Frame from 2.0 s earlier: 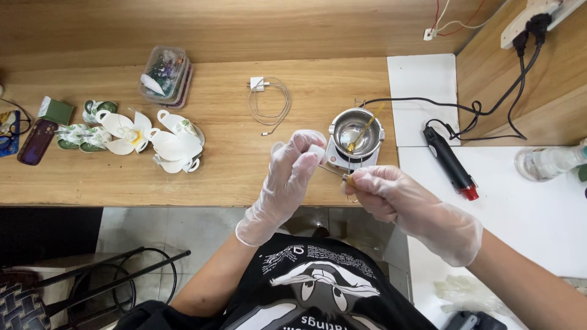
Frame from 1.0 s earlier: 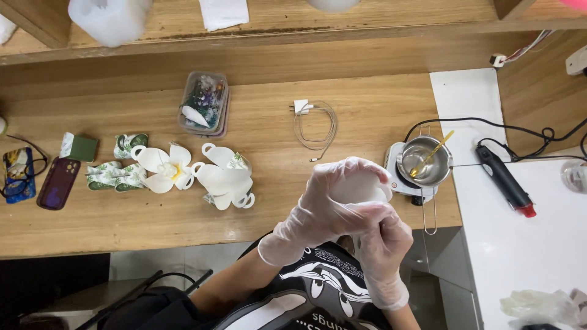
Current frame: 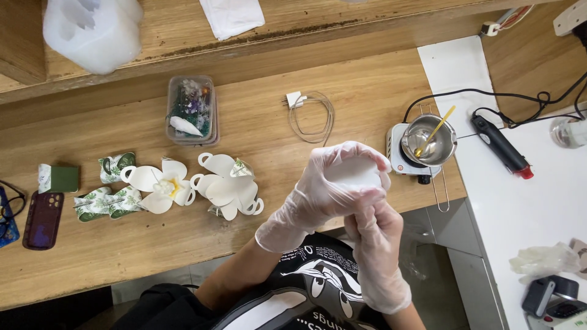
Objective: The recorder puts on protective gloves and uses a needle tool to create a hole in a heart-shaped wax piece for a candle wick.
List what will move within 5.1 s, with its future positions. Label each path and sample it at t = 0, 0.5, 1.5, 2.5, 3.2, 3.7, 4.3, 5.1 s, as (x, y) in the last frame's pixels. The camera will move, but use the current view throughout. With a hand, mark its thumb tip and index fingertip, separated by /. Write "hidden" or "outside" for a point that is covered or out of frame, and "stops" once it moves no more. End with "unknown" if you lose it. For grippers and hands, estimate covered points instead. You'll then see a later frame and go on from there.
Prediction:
white heart-shaped wax piece: (353, 174) (346, 172) (355, 162) (337, 158) (326, 162) (325, 161) (322, 161) (330, 159)
wooden-handled needle tool: hidden hidden (362, 197) hidden (358, 185) (357, 180) (349, 178) (363, 175)
left hand: (380, 197)/(382, 169) (369, 195)/(376, 171) (370, 183)/(375, 142) (362, 184)/(353, 128) (351, 183)/(342, 135) (352, 182)/(342, 135) (348, 179)/(339, 135) (352, 189)/(345, 131)
right hand: (368, 206)/(355, 209) (366, 203)/(352, 216) (368, 179)/(360, 190) (364, 176)/(360, 180) (366, 166)/(352, 181) (368, 177)/(354, 178) (354, 175)/(352, 172) (368, 170)/(355, 162)

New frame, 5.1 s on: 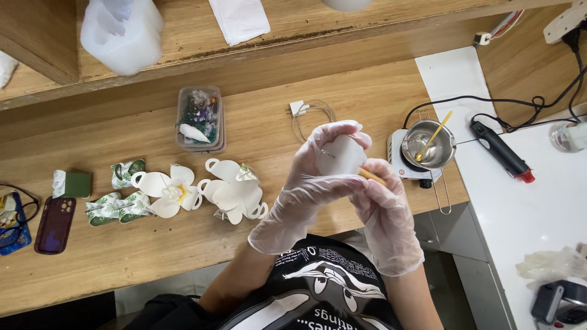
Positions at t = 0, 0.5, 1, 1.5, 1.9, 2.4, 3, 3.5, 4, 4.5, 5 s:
white heart-shaped wax piece: (340, 158) (342, 170) (345, 170) (359, 174) (355, 176) (360, 178) (369, 179) (371, 181) (343, 163) (349, 162) (330, 166)
wooden-handled needle tool: (371, 176) (399, 176) (409, 177) (436, 183) (432, 183) (419, 186) (438, 181) (453, 179) (481, 186) (414, 206) (372, 199)
left hand: (362, 186)/(354, 132) (349, 198)/(361, 144) (338, 188)/(367, 144) (356, 196)/(382, 148) (353, 197)/(380, 150) (355, 202)/(384, 156) (374, 206)/(382, 154) (371, 207)/(376, 155) (366, 186)/(348, 134) (369, 181)/(351, 133) (346, 181)/(325, 138)
right hand: (375, 171)/(363, 163) (400, 171)/(393, 160) (394, 178)/(400, 166) (432, 176)/(430, 173) (421, 178)/(424, 173) (405, 184)/(409, 175) (445, 176)/(441, 173) (477, 171)/(463, 180) (473, 185)/(472, 178) (399, 200)/(406, 190) (357, 190)/(364, 185)

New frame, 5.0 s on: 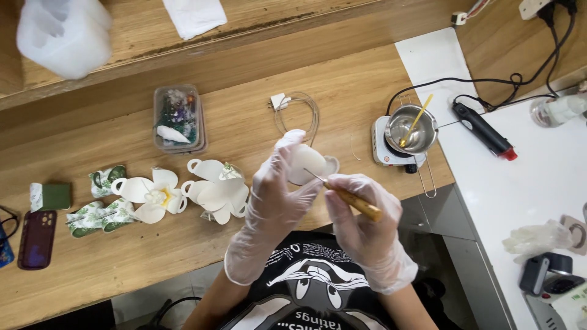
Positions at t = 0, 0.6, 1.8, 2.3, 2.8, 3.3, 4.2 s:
white heart-shaped wax piece: (305, 165) (266, 171) (187, 242) (146, 237) (119, 239) (119, 236) (105, 250)
wooden-handled needle tool: (347, 195) (305, 205) (322, 143) (214, 198) (194, 215) (188, 221) (194, 223)
thin white candle wick: (355, 150) (355, 150) (307, 152) (145, 209) (123, 212) (119, 216) hidden
left hand: (323, 179)/(298, 137) (276, 179)/(256, 154) (173, 231)/(178, 224) (150, 212)/(163, 196) (131, 215)/(132, 210) (135, 220)/(135, 211) (133, 247)/(140, 236)
right hand: (331, 188)/(338, 181) (290, 201)/(294, 189) (308, 150)/(310, 151) (184, 200)/(185, 197) (164, 208)/(168, 206) (159, 221)/(160, 219) (163, 240)/(169, 236)

